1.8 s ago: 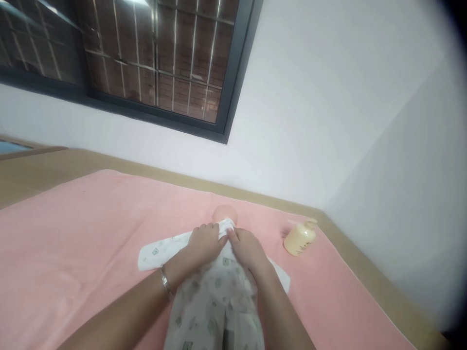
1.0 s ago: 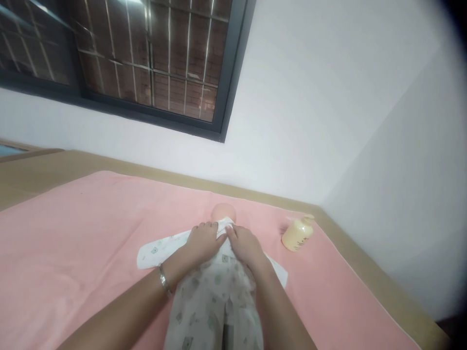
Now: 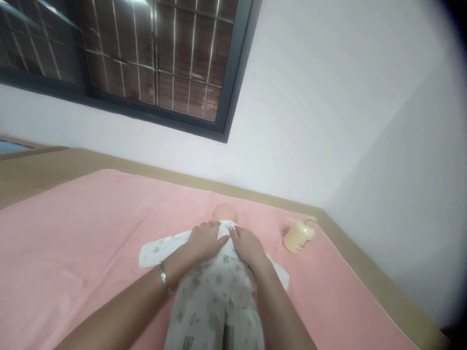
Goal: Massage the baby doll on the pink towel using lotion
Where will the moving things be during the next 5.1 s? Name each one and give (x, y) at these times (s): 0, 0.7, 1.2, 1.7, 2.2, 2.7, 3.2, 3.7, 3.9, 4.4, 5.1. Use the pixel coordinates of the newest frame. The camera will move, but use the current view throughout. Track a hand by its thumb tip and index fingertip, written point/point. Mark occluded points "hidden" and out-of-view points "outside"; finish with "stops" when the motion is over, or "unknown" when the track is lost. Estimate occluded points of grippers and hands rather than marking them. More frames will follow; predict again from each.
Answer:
left hand: (227, 234)/(221, 229) (227, 237)/(219, 231) (230, 241)/(220, 233) (228, 241)/(221, 230) (226, 237)/(220, 231) (229, 235)/(220, 231) (231, 243)/(223, 232) (230, 242)/(221, 233) (231, 242)/(222, 233) (231, 230)/(221, 232) (226, 228)/(218, 229)
right hand: (231, 226)/(232, 234) (232, 226)/(231, 237) (232, 229)/(232, 236) (234, 231)/(230, 236) (235, 237)/(231, 241) (235, 234)/(233, 242) (235, 229)/(232, 237) stops

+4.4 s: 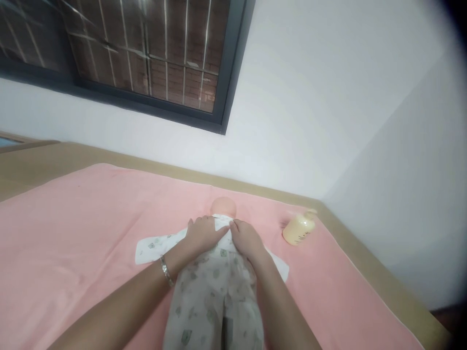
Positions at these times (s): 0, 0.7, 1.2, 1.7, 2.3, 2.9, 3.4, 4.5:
left hand: (230, 224)/(219, 226) (225, 222)/(216, 223) (225, 222)/(216, 224) (225, 221)/(216, 225) (224, 222)/(215, 225) (224, 221)/(216, 224) (224, 220)/(215, 226) (223, 231)/(218, 230)
right hand: (233, 221)/(231, 231) (234, 220)/(236, 230) (234, 220)/(236, 230) (234, 220)/(236, 230) (234, 220)/(237, 230) (233, 219)/(234, 229) (231, 225)/(233, 230) (237, 230)/(235, 235)

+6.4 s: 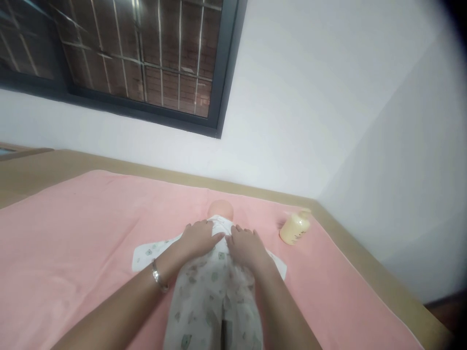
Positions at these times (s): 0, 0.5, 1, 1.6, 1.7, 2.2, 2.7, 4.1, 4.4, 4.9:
left hand: (224, 232)/(217, 233) (224, 240)/(215, 234) (224, 236)/(213, 227) (225, 236)/(214, 225) (225, 237)/(213, 225) (226, 236)/(216, 225) (227, 239)/(217, 226) (226, 235)/(215, 228) (225, 228)/(218, 230) (221, 223)/(214, 227)

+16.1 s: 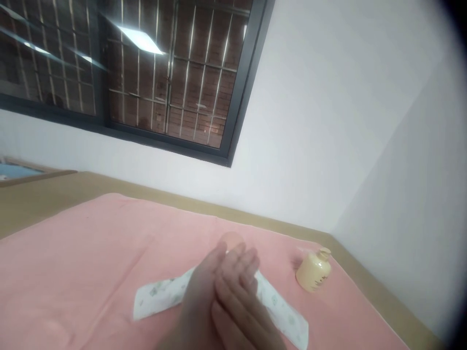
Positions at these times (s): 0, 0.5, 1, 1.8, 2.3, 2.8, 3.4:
baby doll in white patterned onesie: (220, 303) (220, 303) (220, 303) (220, 303) (220, 303) (220, 303) (224, 317)
left hand: (225, 242)/(245, 243) (224, 236)/(242, 234) (211, 228)/(230, 224) (224, 235)/(243, 231) (234, 239)/(251, 238) (223, 225)/(237, 223) (227, 256)/(220, 257)
right hand: (222, 325)/(208, 297) (223, 338)/(210, 312) (224, 339)/(212, 305) (222, 328)/(208, 297) (227, 329)/(236, 260) outside/(201, 317) (231, 272)/(240, 258)

